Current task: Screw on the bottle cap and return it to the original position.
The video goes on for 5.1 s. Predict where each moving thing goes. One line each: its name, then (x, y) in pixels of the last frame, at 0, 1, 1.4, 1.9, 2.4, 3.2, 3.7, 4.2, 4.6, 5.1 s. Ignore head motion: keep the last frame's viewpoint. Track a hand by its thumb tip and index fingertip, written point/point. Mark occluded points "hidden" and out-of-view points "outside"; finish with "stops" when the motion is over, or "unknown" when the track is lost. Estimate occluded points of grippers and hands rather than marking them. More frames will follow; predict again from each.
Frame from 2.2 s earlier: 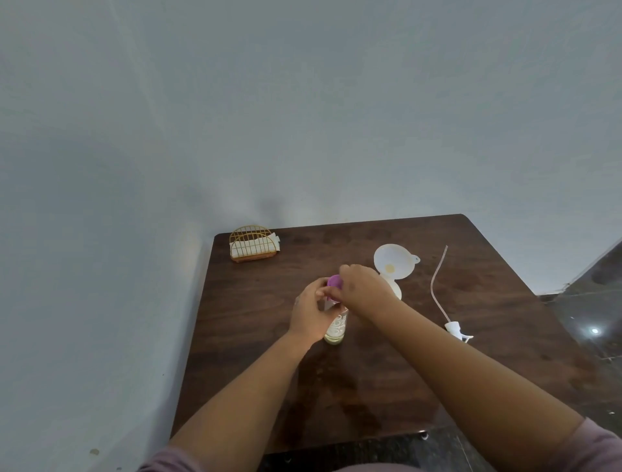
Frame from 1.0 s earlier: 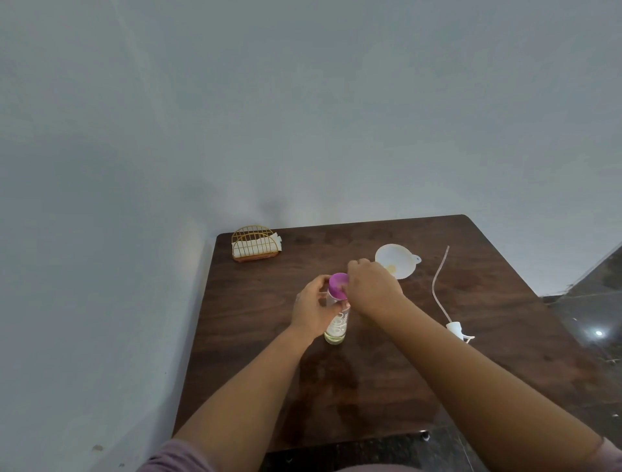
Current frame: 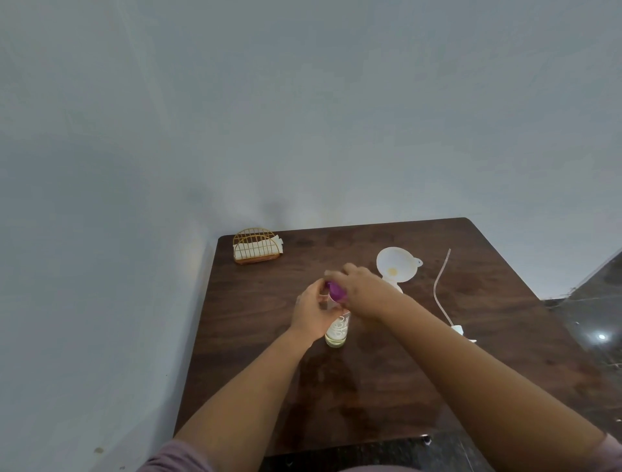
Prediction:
purple bottle cap: (337, 290) (338, 289) (335, 287) (335, 284) (333, 268) (306, 189) (303, 197) stops
tall clear bottle: (337, 324) (338, 324) (338, 324) (333, 322) (332, 305) (306, 221) (305, 228) stops
left hand: (349, 310)/(338, 287) (350, 311)/(344, 286) (346, 311)/(336, 291) (346, 312)/(336, 285) (331, 296)/(326, 273) (308, 203)/(299, 196) (308, 211)/(298, 202) (305, 210)/(284, 197) (339, 223)/(324, 210) (376, 260)/(361, 253)
right hand: (339, 300)/(331, 272) (327, 290)/(339, 283) (323, 285)/(343, 283) (324, 298)/(335, 273) (327, 294)/(338, 267) (308, 201)/(311, 193) (309, 212)/(312, 204) (318, 207)/(322, 206) (353, 208)/(356, 201) (414, 246)/(416, 244)

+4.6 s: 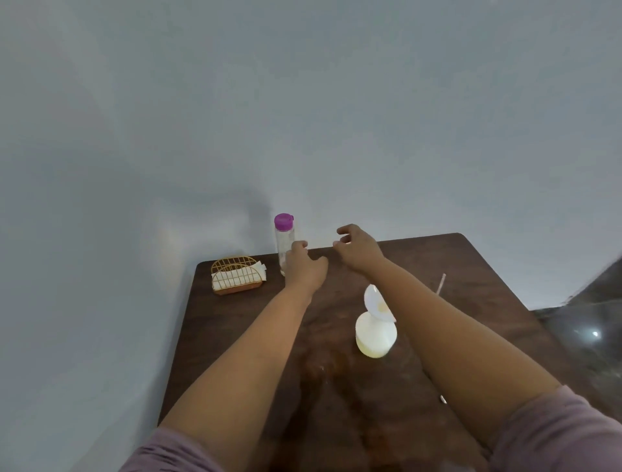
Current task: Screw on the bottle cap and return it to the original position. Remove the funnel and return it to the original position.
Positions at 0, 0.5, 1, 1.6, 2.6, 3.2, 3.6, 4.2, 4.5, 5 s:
white plastic funnel: (377, 304) (377, 304) (391, 291) (392, 294) (394, 291) (394, 296) (395, 294) (395, 289) (399, 287) (388, 261)
left hand: (322, 258)/(305, 242) (364, 298)/(348, 288) (369, 290)/(365, 285) (367, 296)/(365, 294) (368, 289)/(367, 290) (368, 293)/(365, 295) (370, 291)/(372, 294) (370, 288)/(375, 295) (371, 284)/(373, 292) (362, 258)/(366, 261)
right hand: (336, 241)/(340, 231) (405, 281)/(407, 276) (409, 279)/(402, 269) (410, 287)/(401, 274) (417, 285)/(408, 274) (413, 292)/(406, 281) (415, 288)/(409, 279) (418, 285)/(411, 281) (427, 280)/(416, 278) (407, 255)/(401, 258)

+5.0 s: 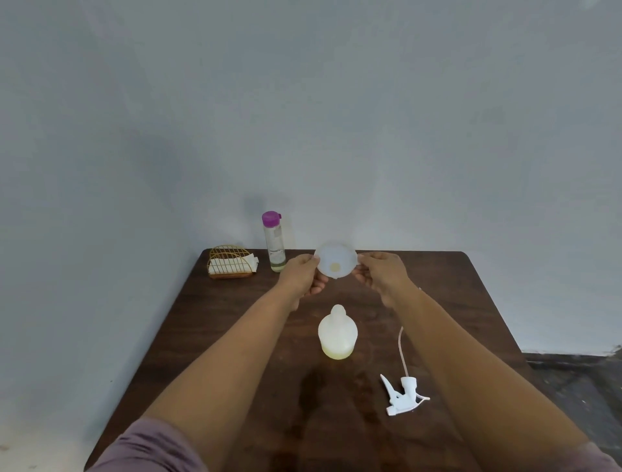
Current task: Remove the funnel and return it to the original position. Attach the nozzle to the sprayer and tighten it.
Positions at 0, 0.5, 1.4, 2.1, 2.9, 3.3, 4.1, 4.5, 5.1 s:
white plastic funnel: (336, 261) (323, 238) (316, 257) stops
white trigger nozzle with tube: (404, 398) (404, 398) (404, 398) (404, 398) (404, 398) (404, 398) (380, 407) (373, 353) (373, 256)
left hand: (314, 255)/(321, 260) (303, 234)/(309, 238) (308, 263)/(303, 254) (309, 266)/(300, 253) (326, 275)/(315, 262) (365, 325)/(358, 306) (313, 340)/(308, 322) (315, 323)/(312, 306) (331, 279)/(322, 253)
right hand: (360, 258)/(353, 260) (344, 230)/(340, 238) (330, 255)/(330, 255) (331, 261)/(332, 259) (361, 282)/(361, 275) (392, 356)/(401, 345) (359, 422)/(380, 402) (346, 366)/(367, 362) (368, 246)/(358, 256)

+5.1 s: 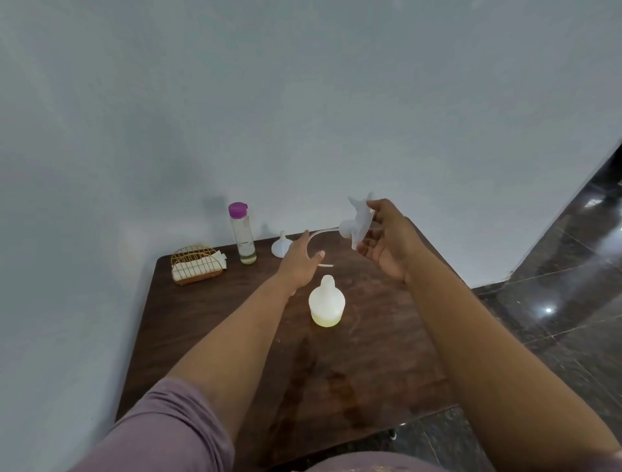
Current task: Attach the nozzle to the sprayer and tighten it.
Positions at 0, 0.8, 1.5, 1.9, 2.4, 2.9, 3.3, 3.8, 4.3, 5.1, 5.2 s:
white trigger nozzle with tube: (359, 221) (366, 211) (341, 246) (321, 263) (317, 276) (323, 271) (322, 274) (325, 285) (318, 289) (327, 285) (323, 283)
left hand: (322, 251)/(306, 230) (310, 255)/(318, 251) (334, 297)/(318, 274) (330, 294)/(321, 280) (326, 300)/(317, 282) (326, 299)/(319, 284) (326, 298)/(316, 281) (324, 302)/(317, 283) (328, 301)/(318, 285) (341, 294)/(330, 283) (337, 294)/(325, 286)
right hand: (368, 206)/(358, 217) (387, 187)/(366, 195) (345, 255)/(344, 243) (328, 273)/(329, 265) (326, 282)/(330, 276) (313, 279)/(336, 262) (333, 264)/(308, 258) (330, 267)/(342, 282) (328, 277)/(334, 272) (333, 276)/(328, 272) (330, 276)/(337, 275)

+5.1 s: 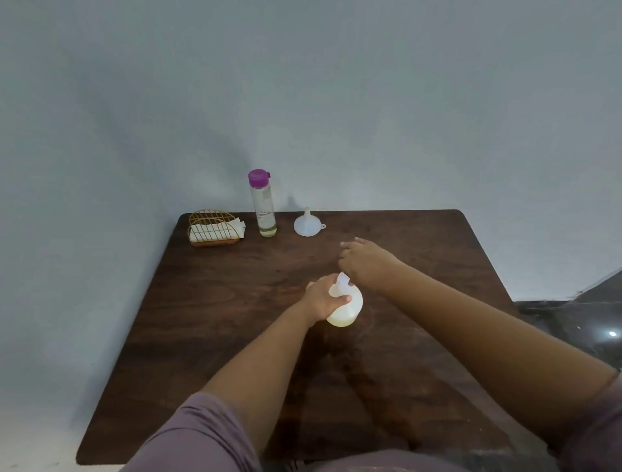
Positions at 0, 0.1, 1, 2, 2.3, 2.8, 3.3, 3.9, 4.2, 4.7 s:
white trigger nozzle with tube: (343, 279) (338, 276) (336, 289) (333, 274) (345, 281) (344, 256) (350, 273) (352, 271) (354, 274) (354, 279)
left hand: (354, 297)/(346, 281) (350, 295)/(340, 281) (348, 297)/(342, 279) (345, 299)/(334, 281) (348, 304)/(342, 286) (347, 299)/(338, 283) (347, 300)/(343, 282) (346, 302)/(341, 284) (340, 305)/(342, 285) (342, 296)/(342, 290)
right hand: (348, 277)/(343, 269) (343, 277)/(352, 276) (342, 287)/(341, 269) (343, 269)/(348, 272) (356, 280)/(350, 265) (337, 261)/(346, 257) (345, 299)/(348, 282) (343, 285)/(340, 280) (339, 283)/(344, 289) (338, 286)/(344, 277)

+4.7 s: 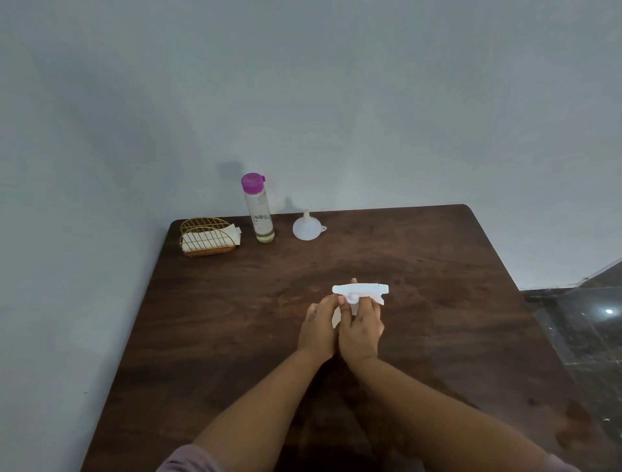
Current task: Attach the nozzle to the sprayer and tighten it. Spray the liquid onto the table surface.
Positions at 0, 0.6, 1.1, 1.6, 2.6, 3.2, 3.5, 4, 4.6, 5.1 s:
translucent white spray bottle: (338, 317) (341, 319) (344, 336) (389, 414) (457, 466) outside (469, 445) (396, 303) (359, 215) (361, 216)
white trigger nozzle with tube: (361, 291) (361, 292) (370, 298) (346, 330) (415, 358) (451, 392) (452, 349) (420, 248) (374, 178) (370, 181)
left hand: (349, 311)/(349, 302) (346, 315)/(344, 302) (354, 358)/(343, 316) (409, 437)/(388, 389) outside/(456, 443) outside outside/(466, 412) (403, 328)/(386, 281) (359, 228)/(346, 209) (357, 226)/(345, 208)
right hand: (345, 300)/(350, 289) (344, 300)/(350, 307) (340, 314)/(373, 283) (327, 350)/(339, 342) (392, 369)/(402, 361) (424, 408)/(440, 409) (423, 387)/(439, 341) (386, 317)/(393, 279) (355, 206)/(368, 199) (358, 214)/(372, 200)

